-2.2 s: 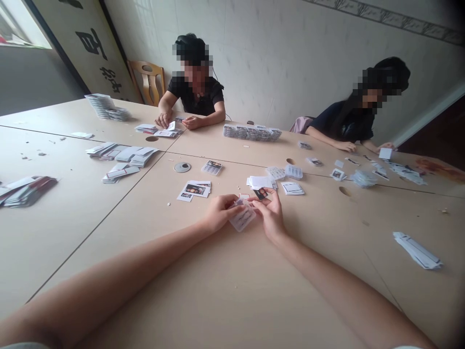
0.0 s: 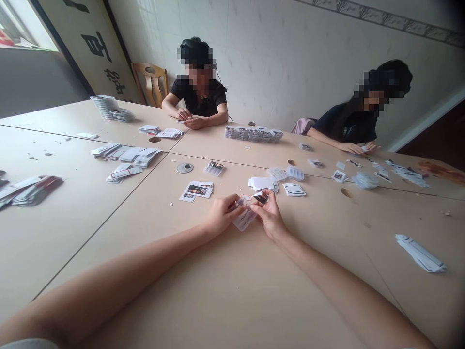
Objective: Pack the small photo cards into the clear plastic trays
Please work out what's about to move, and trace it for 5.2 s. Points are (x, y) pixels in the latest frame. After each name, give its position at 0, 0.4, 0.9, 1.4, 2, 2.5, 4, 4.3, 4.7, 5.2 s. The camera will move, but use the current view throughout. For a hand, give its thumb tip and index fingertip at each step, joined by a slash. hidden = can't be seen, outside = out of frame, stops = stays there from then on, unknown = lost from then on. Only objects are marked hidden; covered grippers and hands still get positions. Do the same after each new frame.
left hand: (246, 206)/(236, 212) (246, 205)/(240, 209) (246, 208)/(234, 213) (247, 208)/(237, 213) (247, 212)/(236, 216) (247, 208)/(235, 213) (248, 213)/(239, 216) (248, 208)/(239, 214) (241, 200)/(239, 197) (241, 201)/(240, 197)

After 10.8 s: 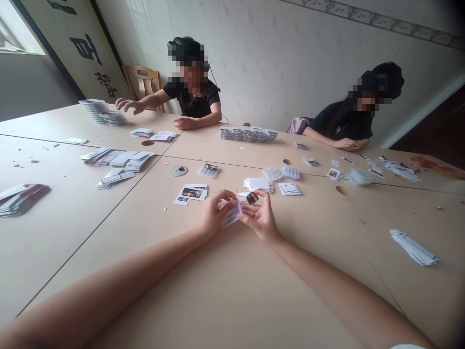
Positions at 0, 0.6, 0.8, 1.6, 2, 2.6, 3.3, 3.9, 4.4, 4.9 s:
clear plastic tray: (231, 214) (231, 214) (231, 214) (232, 210) (235, 212) (241, 218) (240, 220) (243, 219) stops
left hand: (235, 200)/(236, 202) (236, 201)/(235, 203) (236, 201)/(236, 203) (231, 195)/(230, 200) (222, 189)/(224, 197) (230, 193)/(224, 205) (230, 195)/(220, 209) (233, 204)/(229, 206) (232, 195)/(228, 200) (232, 198)/(226, 201)
right hand: (240, 216)/(253, 195) (238, 219)/(250, 198) (237, 219)/(250, 198) (241, 211)/(254, 193) (248, 206)/(259, 192) (251, 206)/(259, 192) (248, 206)/(255, 195) (251, 203)/(259, 193) stops

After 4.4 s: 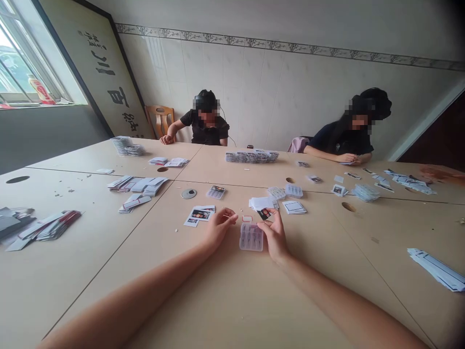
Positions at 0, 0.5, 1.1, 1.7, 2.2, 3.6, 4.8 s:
small dark photo card: (264, 214) (264, 214) (264, 214) (265, 214) (266, 213) (257, 229) (257, 228)
left hand: (239, 215)/(236, 219) (239, 218)/(233, 221) (242, 223)/(236, 219) (243, 222)/(239, 205) (250, 227)/(250, 221) stops
right hand: (259, 222)/(265, 212) (258, 221)/(265, 212) (258, 222)/(265, 211) (260, 221)/(267, 212) (260, 221)/(267, 211) (250, 230)/(256, 230) (252, 227)/(257, 228)

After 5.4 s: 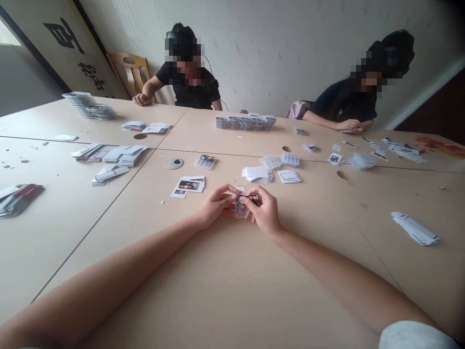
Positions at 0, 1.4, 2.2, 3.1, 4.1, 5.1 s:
right hand: (242, 197)/(247, 199) (242, 197)/(248, 199) (242, 197)/(248, 199) (242, 196)/(248, 199) (242, 197)/(249, 198) (249, 191)/(256, 193)

